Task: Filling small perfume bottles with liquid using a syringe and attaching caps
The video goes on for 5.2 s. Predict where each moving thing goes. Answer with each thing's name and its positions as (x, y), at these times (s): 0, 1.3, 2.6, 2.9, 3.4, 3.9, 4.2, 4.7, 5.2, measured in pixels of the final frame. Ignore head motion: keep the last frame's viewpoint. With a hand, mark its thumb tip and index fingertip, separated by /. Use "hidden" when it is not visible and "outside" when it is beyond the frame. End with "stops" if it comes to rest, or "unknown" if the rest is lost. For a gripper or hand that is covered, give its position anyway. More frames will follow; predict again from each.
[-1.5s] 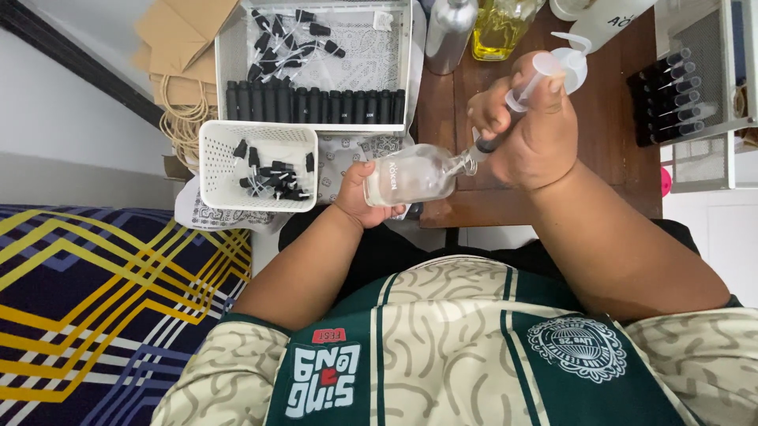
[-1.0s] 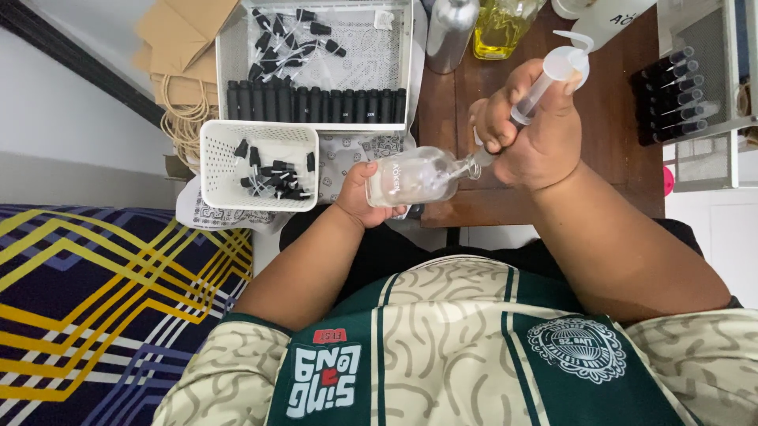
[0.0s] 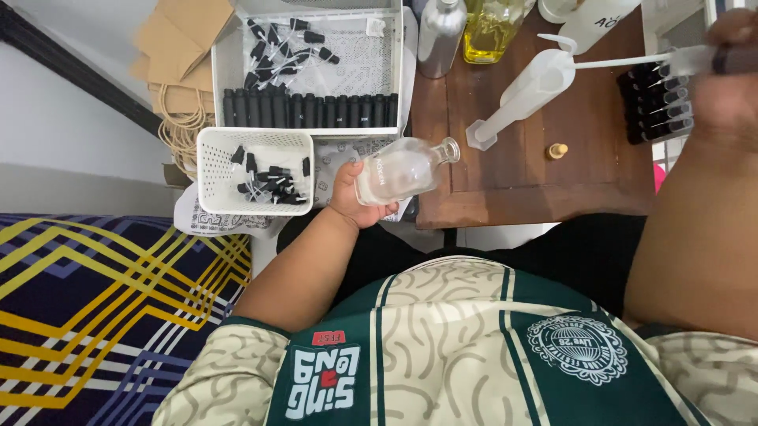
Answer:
clear glass bottle: (402, 169) (398, 169) (456, 210) (456, 205) (450, 203) (438, 202) (431, 202) (445, 202) (567, 213)
plastic syringe with tube: (708, 60) (713, 51) (513, 144) stops
cork stopper: (557, 150) (557, 150) (540, 159) (527, 174) (501, 181) (485, 184) (474, 186) (478, 163) (536, 165)
left hand: (362, 167)/(391, 158) (351, 165)/(389, 155) (387, 198)/(419, 186) (389, 190)/(421, 184) (388, 186)/(422, 180) (385, 185)/(420, 178) (380, 186)/(412, 178) (387, 183)/(416, 177) (378, 178)/(407, 171)
right hand: outside/(754, 24) (723, 70)/(720, 69) (540, 156)/(536, 139) (523, 173)/(546, 162) (497, 181)/(500, 167) (466, 202)/(470, 170) (461, 197)/(465, 171) (462, 172)/(470, 161) (520, 182)/(523, 157)

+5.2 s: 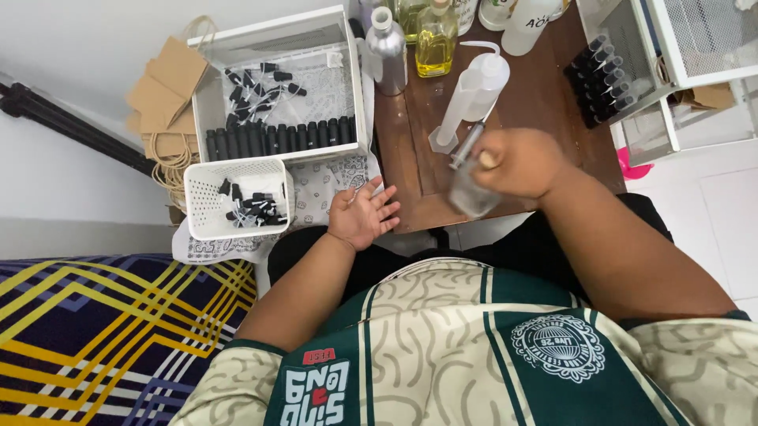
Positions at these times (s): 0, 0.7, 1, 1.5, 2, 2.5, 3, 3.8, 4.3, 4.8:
clear glass bottle: (473, 187) (519, 116) (510, 109) stops
cork stopper: (487, 157) (560, 97) stops
plastic graduated cylinder: (456, 112) (456, 112) (456, 112) (456, 112) (403, 143) (395, 135) (395, 136) (393, 143) (392, 152) (391, 152)
plastic squeeze wash bottle: (486, 84) (486, 84) (486, 84) (486, 84) (486, 84) (480, 82) (484, 80) (522, 21) (520, 14) (510, 29)
left hand: (351, 190)/(380, 181) (355, 187)/(383, 180) (354, 187)/(382, 180) (352, 187)/(382, 179) (355, 178)/(375, 177) (347, 176)/(367, 185) (342, 175)/(366, 175) (346, 180)/(363, 182) stops
right hand: (474, 175)/(475, 152) (541, 106)/(552, 92) (517, 112)/(553, 101) (452, 108)/(450, 89) (432, 112)/(432, 83) (458, 105)/(512, 66) (469, 91)/(504, 67) (531, 37)/(533, 1) (529, 7)/outside (525, 21)/(527, 3)

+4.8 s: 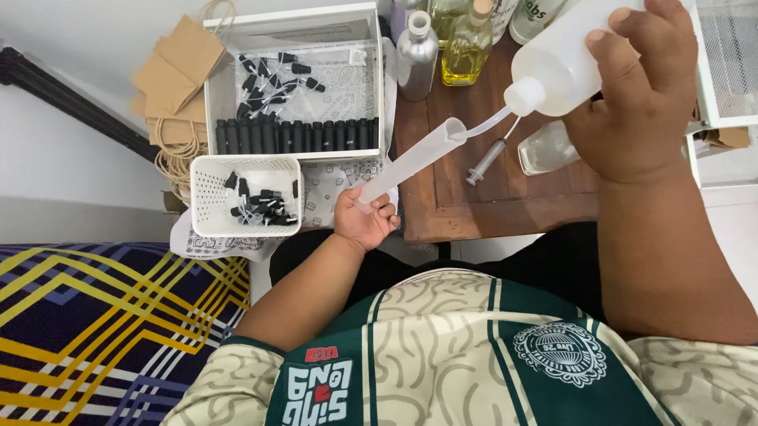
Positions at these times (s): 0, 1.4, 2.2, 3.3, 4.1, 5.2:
plastic graduated cylinder: (410, 162) (412, 160) (384, 138) (423, 167) (454, 161) (420, 153)
plastic squeeze wash bottle: (571, 62) (566, 67) (503, 116) (506, 112) stops
left hand: (359, 190)/(374, 187) (360, 189)/(374, 185) (361, 184)/(382, 182) (372, 182)/(395, 196) (377, 187)/(401, 184) (370, 187)/(373, 184)
right hand: (587, 56)/(598, 40) (557, 64)/(598, 34) (491, 125)/(524, 104) (438, 178)/(447, 136) (475, 143)/(481, 132) (489, 125)/(530, 89)

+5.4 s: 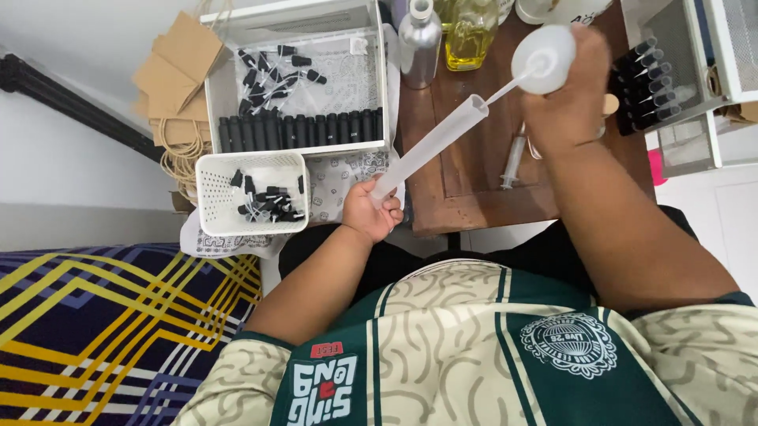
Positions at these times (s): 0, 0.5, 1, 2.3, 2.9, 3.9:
plastic graduated cylinder: (429, 147) (428, 150) (431, 151) (427, 158) (439, 166) (538, 102)
plastic squeeze wash bottle: (546, 59) (578, 40) (570, 40) (505, 95) stops
left hand: (379, 183)/(378, 179) (376, 184)/(380, 181) (377, 184)/(382, 180) (379, 187)/(387, 178) (383, 188)/(396, 175) (370, 179)/(394, 176)
right hand: (543, 79)/(571, 29) (552, 48)/(591, 23) (562, 36)/(596, 15) (490, 108)/(533, 72) (463, 162)/(473, 119) (619, 42)/(619, 36)

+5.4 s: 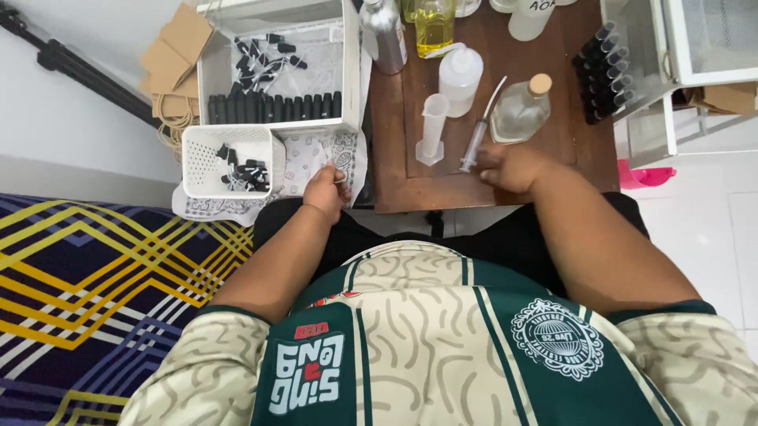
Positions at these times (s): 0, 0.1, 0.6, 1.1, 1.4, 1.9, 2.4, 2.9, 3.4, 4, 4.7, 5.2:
aluminium bottle: (384, 35) (384, 35) (384, 35) (380, 50) (380, 72) (386, 166) (390, 167) (398, 160) (396, 169) (392, 164) (376, 172) (360, 153)
small white bottle cap: outside outside outside (365, 18) (356, 48) (370, 145) (379, 157) (386, 156) (382, 155) (373, 160) (352, 170) (468, 126)
left hand: (332, 164)/(341, 176) (339, 160)/(343, 166) (354, 36)/(347, 12) (370, 28)/(356, 19) (367, 60)/(345, 52) (378, 157)/(364, 136) (388, 167)/(381, 144) (410, 169)/(394, 147) (402, 180)/(405, 148) (413, 189)/(396, 127) (388, 201)/(386, 143) (380, 181)/(355, 115)
right hand: (479, 174)/(479, 161) (473, 183)/(470, 159) (477, 193)/(465, 161) (476, 192)/(465, 171) (473, 188)/(465, 164) (475, 178)/(475, 153) (472, 175)/(470, 160) (399, 170)/(402, 144) (385, 161)/(397, 147) (390, 155)/(397, 146) (358, 182)/(360, 144) (462, 130)/(484, 104)

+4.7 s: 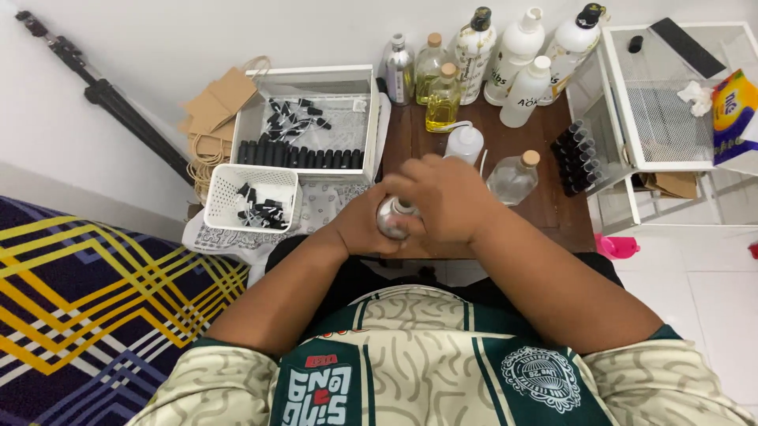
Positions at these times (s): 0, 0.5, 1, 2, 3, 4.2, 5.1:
plastic syringe with tube: (479, 205) (479, 205) (479, 205) (479, 202) (605, 166) (461, 179) (504, 160)
aluminium bottle: (396, 220) (385, 203) (365, 194) (353, 200) (408, 228) (422, 243) (410, 225)
small white bottle cap: (405, 205) (512, 177) (518, 223) (531, 219) (531, 219) hidden hidden
left hand: (407, 245)/(408, 196) (403, 227)/(384, 170) (385, 215)/(350, 158) (376, 218)/(346, 166) (419, 260)/(410, 199) (430, 277)/(431, 210) (422, 255)/(411, 201)
right hand: (389, 223)/(392, 192) (484, 186)/(503, 168) (512, 225)/(519, 221) (481, 228)/(472, 224) (673, 144)/(657, 143) (484, 151)/(463, 150) (601, 121)/(530, 134)

